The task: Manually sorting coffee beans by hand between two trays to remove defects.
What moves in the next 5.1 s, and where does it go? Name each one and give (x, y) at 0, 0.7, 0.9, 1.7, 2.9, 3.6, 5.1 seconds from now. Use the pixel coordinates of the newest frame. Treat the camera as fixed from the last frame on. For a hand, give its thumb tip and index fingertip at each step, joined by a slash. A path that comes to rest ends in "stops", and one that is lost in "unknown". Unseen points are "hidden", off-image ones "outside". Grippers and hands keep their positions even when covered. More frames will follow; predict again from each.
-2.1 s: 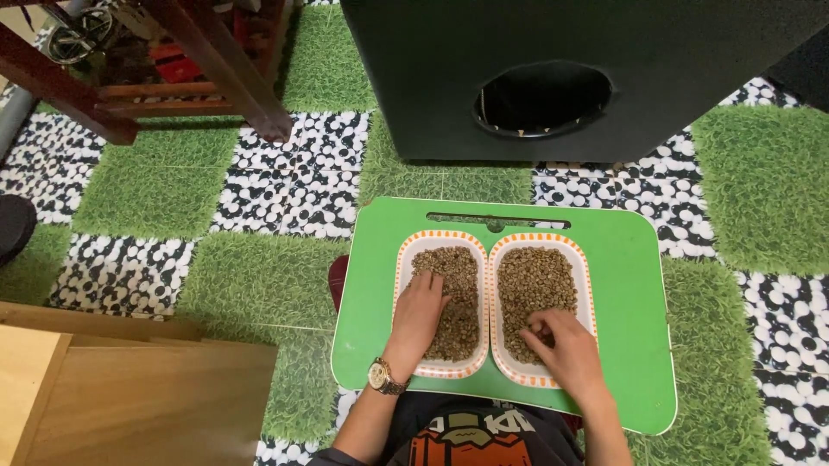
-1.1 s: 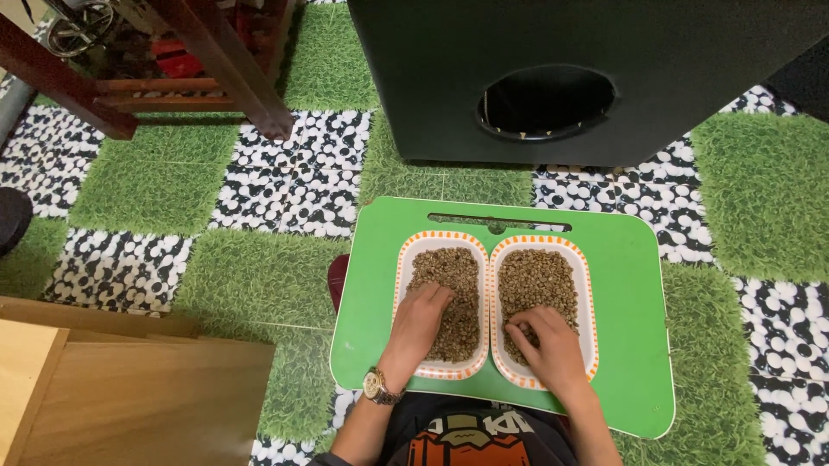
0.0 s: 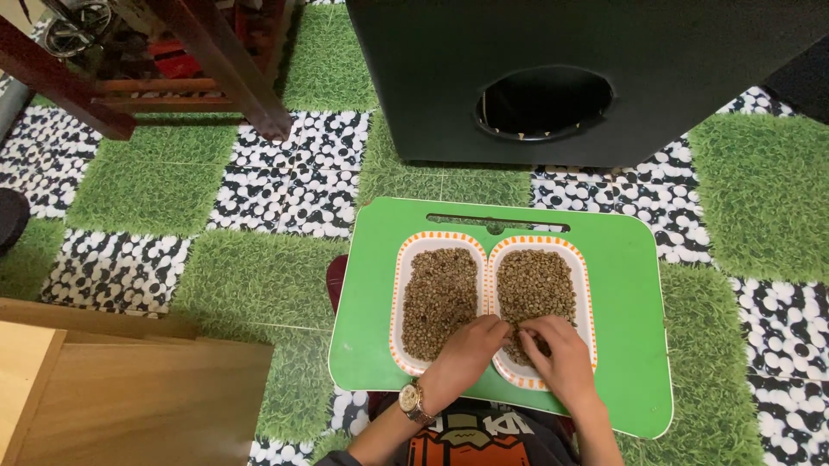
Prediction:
small brown coffee bean: hidden hidden hidden hidden (470, 300) (489, 299) (478, 296)
left hand: (505, 344)/(502, 340) (505, 322)/(496, 326) (447, 293)/(437, 279) (443, 304)/(442, 300) (470, 308)/(477, 306) (487, 305)/(492, 294) (482, 302)/(481, 292)
right hand: (524, 339)/(524, 327) (527, 341)/(532, 336) (525, 340)/(530, 335) (522, 340)/(526, 334) (482, 300)/(484, 299) (502, 306)/(497, 295) (497, 302)/(501, 301)

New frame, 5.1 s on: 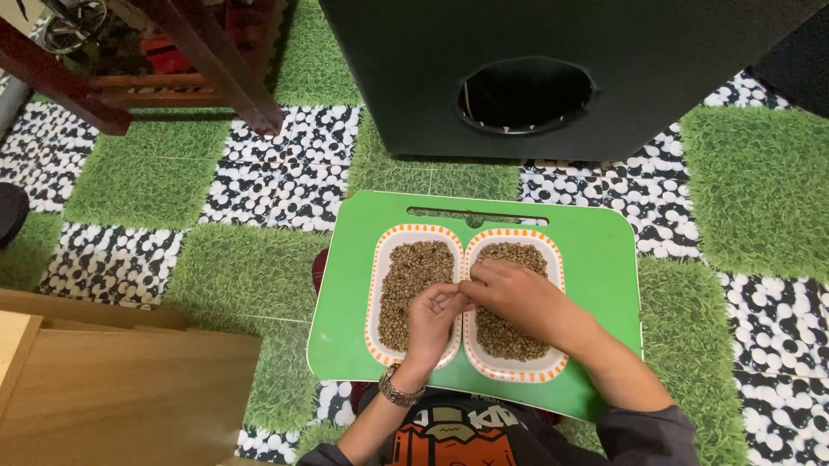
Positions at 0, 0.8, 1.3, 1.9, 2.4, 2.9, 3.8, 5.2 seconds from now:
left hand: (464, 295)/(464, 285) (468, 297)/(469, 288) (467, 295)/(466, 285) (471, 295)/(472, 285) (474, 298)/(489, 287) (456, 291)/(476, 281) (451, 288)/(466, 280) (460, 291)/(472, 273)
right hand: (476, 295)/(481, 294) (484, 295)/(483, 288) (478, 300)/(478, 287) (476, 301)/(477, 280) (483, 303)/(479, 288) (479, 307)/(474, 293) (478, 302)/(467, 296) (496, 294)/(497, 281)

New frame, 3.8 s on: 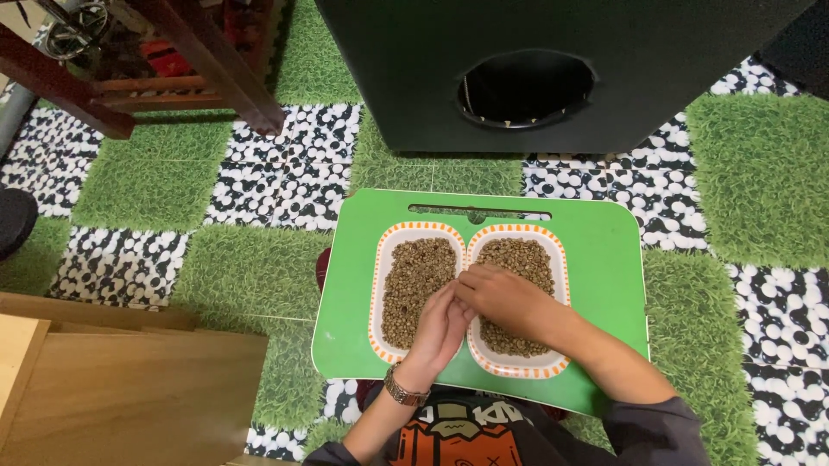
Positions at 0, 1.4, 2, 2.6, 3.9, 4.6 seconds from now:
left hand: (452, 287)/(467, 278) (461, 290)/(472, 271) (467, 296)/(480, 275) (467, 295)/(480, 275) (431, 286)/(428, 284) (429, 283)/(438, 267)
right hand: (479, 300)/(468, 295) (497, 292)/(498, 279) (472, 302)/(475, 288) (494, 299)/(494, 287) (498, 296)/(512, 278) (492, 292)/(501, 296)

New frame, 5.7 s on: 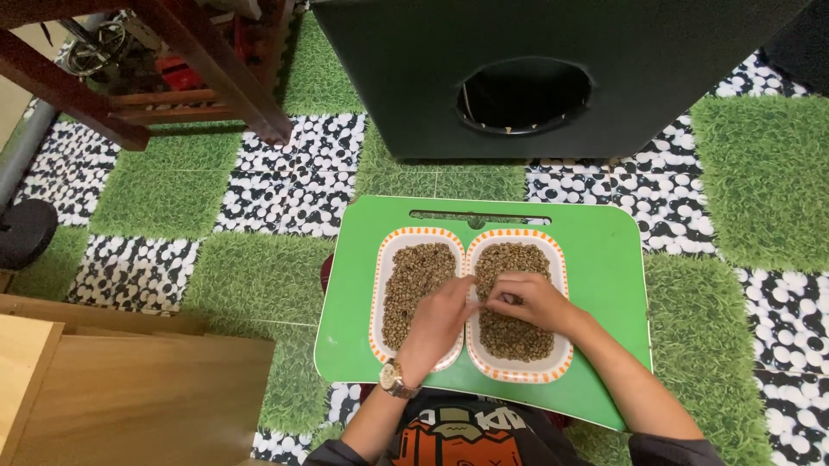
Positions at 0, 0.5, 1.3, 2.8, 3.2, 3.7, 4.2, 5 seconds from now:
left hand: (478, 306)/(476, 277) (423, 290)/(420, 279) (425, 287)/(429, 284) (487, 308)/(475, 310) (491, 311)/(483, 312) (442, 298)/(428, 292) (428, 295)/(425, 297) (432, 299)/(430, 300)
right hand: (488, 301)/(496, 304) (496, 295)/(510, 295) (495, 295)/(509, 297) (485, 304)/(492, 306) (490, 308)/(494, 310) (501, 305)/(508, 305) (495, 302)/(513, 307) (491, 300)/(516, 307)

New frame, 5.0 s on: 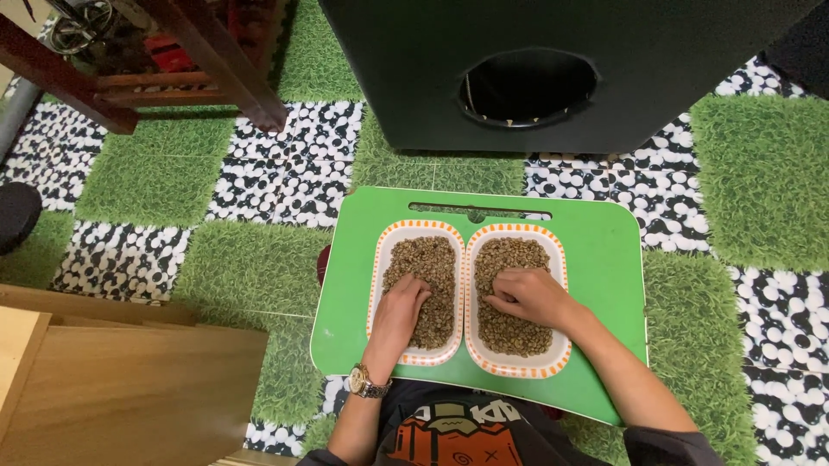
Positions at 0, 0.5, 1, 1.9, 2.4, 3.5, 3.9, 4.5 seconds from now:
small brown coffee bean: hidden (426, 289) (464, 311) (481, 318) hidden hidden hidden hidden
left hand: (429, 293)/(427, 293) (424, 292)/(429, 285) (465, 311)/(462, 311) (484, 320)/(472, 323) (460, 299)/(450, 298) (425, 289)/(426, 280) (430, 292)/(429, 288) (432, 292)/(428, 291)
right hand: (489, 294)/(513, 301) (488, 295)/(514, 302) (485, 295)/(501, 299) (481, 318)/(486, 320) (487, 298)/(491, 300) (493, 291)/(494, 296) stops

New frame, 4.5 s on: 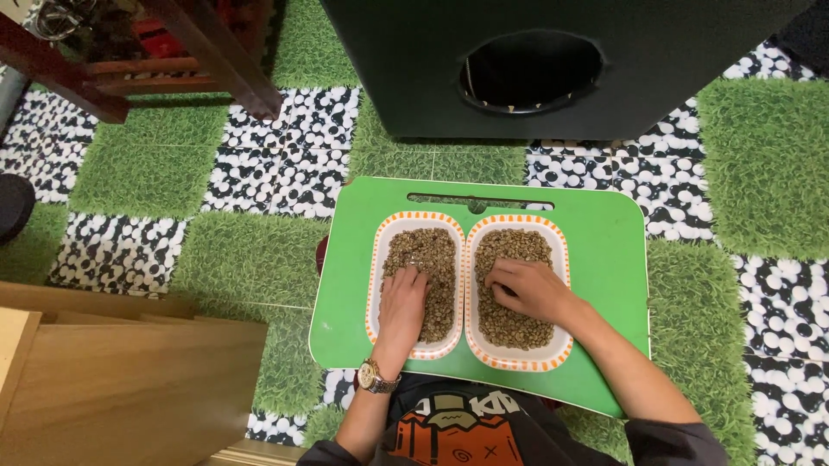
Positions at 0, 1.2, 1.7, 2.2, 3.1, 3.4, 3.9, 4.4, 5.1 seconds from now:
small brown coffee bean: hidden hidden (441, 285) (481, 295) stops
left hand: (433, 283)/(429, 282) (432, 283)/(431, 284) (442, 285)/(442, 285) (482, 296)/(481, 295) (481, 295)/(480, 301) (483, 298)/(482, 296) (481, 298)/(483, 294) (479, 299)/(479, 295) (480, 298)/(478, 298)
right hand: (494, 283)/(495, 285) (492, 283)/(493, 286) (491, 283)/(492, 284) (485, 289)/(490, 291) stops

